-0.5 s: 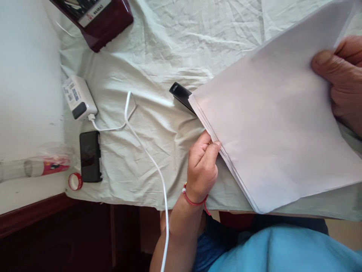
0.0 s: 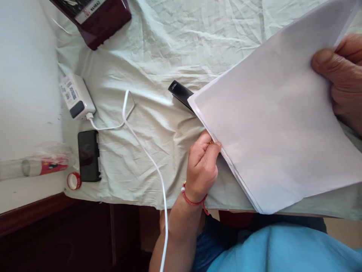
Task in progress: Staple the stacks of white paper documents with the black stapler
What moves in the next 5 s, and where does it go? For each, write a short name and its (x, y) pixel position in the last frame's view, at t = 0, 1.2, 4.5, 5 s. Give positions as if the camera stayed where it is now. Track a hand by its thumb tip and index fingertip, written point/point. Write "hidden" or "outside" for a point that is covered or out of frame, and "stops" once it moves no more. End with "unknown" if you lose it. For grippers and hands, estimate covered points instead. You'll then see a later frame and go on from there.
stack of white paper documents: (277, 117) (282, 125) (279, 146) (285, 150)
left hand: (220, 141)/(230, 143) (221, 137)/(230, 134) (215, 131)/(214, 153) (214, 135)/(217, 135)

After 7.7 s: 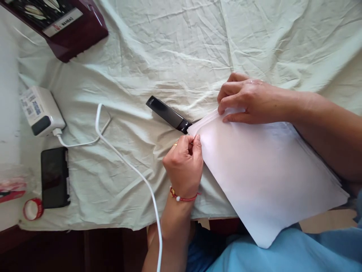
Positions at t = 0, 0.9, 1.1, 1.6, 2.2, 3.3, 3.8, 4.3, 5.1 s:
left hand: (195, 137)/(197, 145) (198, 139)/(200, 139) (198, 139)/(200, 141) (194, 142)/(194, 137) (194, 141)/(195, 128) (196, 140)/(195, 136) (198, 142)/(190, 127) (199, 142)/(193, 129) (200, 144)/(197, 132)

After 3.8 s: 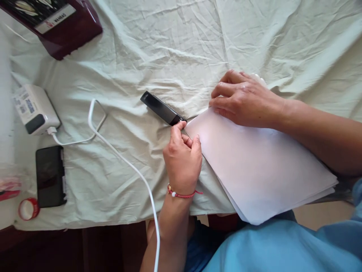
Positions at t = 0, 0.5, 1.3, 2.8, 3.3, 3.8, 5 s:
stack of white paper documents: (260, 153) (262, 156) (262, 156) (258, 160) stops
left hand: (194, 138)/(186, 124) (196, 139)/(190, 126) (197, 140)/(193, 128) unknown
right hand: (213, 108)/(215, 109) (212, 115)/(212, 117) (211, 119)/(210, 119) (212, 118)/(203, 120) (209, 117)/(212, 122) (210, 113)/(215, 115) (213, 121)/(206, 122)

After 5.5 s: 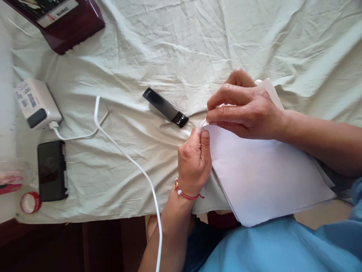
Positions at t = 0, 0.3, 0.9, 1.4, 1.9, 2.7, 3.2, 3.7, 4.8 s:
left hand: (207, 130)/(208, 144) (209, 130)/(211, 136) (208, 132)/(210, 140) (210, 135)/(211, 137) (211, 132)/(200, 121) (216, 135)/(209, 153) (213, 134)/(217, 135) (214, 130)/(211, 147) (213, 127)/(208, 149)
right hand: (213, 122)/(210, 121) (213, 122)/(210, 124) (211, 126)/(209, 127) (213, 126)/(203, 125) (214, 121)/(210, 122) (213, 129)/(214, 128) (213, 128)/(206, 128) (211, 125)/(208, 125) (215, 123)/(197, 122)

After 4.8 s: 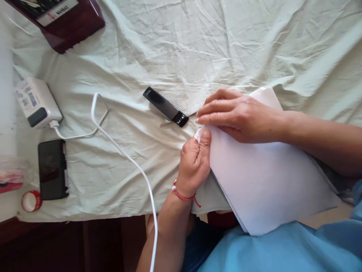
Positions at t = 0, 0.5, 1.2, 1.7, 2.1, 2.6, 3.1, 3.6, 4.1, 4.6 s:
stack of white paper documents: (265, 162) (242, 139) (253, 153) (255, 154) (254, 156) (251, 149) (253, 143) (255, 139) (257, 138) (258, 136)
left hand: (213, 127)/(208, 149) (175, 132)/(191, 138) (186, 130)/(189, 120) (187, 130)/(192, 131) (192, 132)/(191, 143) (188, 141)/(182, 152) (178, 126)/(181, 138) (184, 129)/(179, 127) (179, 123)/(174, 120) (177, 124)/(161, 103)
right hand: (216, 122)/(197, 121) (229, 64)/(221, 60) (219, 114)/(229, 122) (218, 99)/(231, 114) (214, 104)/(238, 109) (220, 93)/(239, 98) (232, 85)/(247, 90) (232, 78)/(255, 80) (237, 81)/(258, 76) (238, 79)/(257, 76)

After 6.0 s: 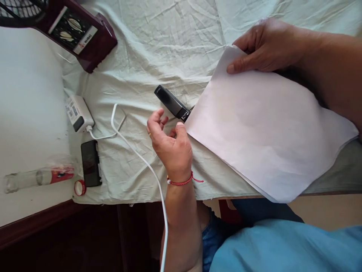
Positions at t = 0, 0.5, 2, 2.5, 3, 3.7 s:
stack of white paper documents: (266, 125) (268, 127) (258, 127) (263, 127) (266, 129) (265, 132)
left hand: (177, 126)/(164, 110) (182, 120)/(187, 131) (181, 123)/(178, 122) (196, 127)/(179, 141) (193, 126)/(183, 131) (196, 127)/(183, 140)
right hand: (228, 74)/(229, 75) (224, 73)/(221, 73) (232, 65)/(237, 67) (230, 72)/(219, 72) (229, 73)/(235, 69) (226, 64)/(235, 64)

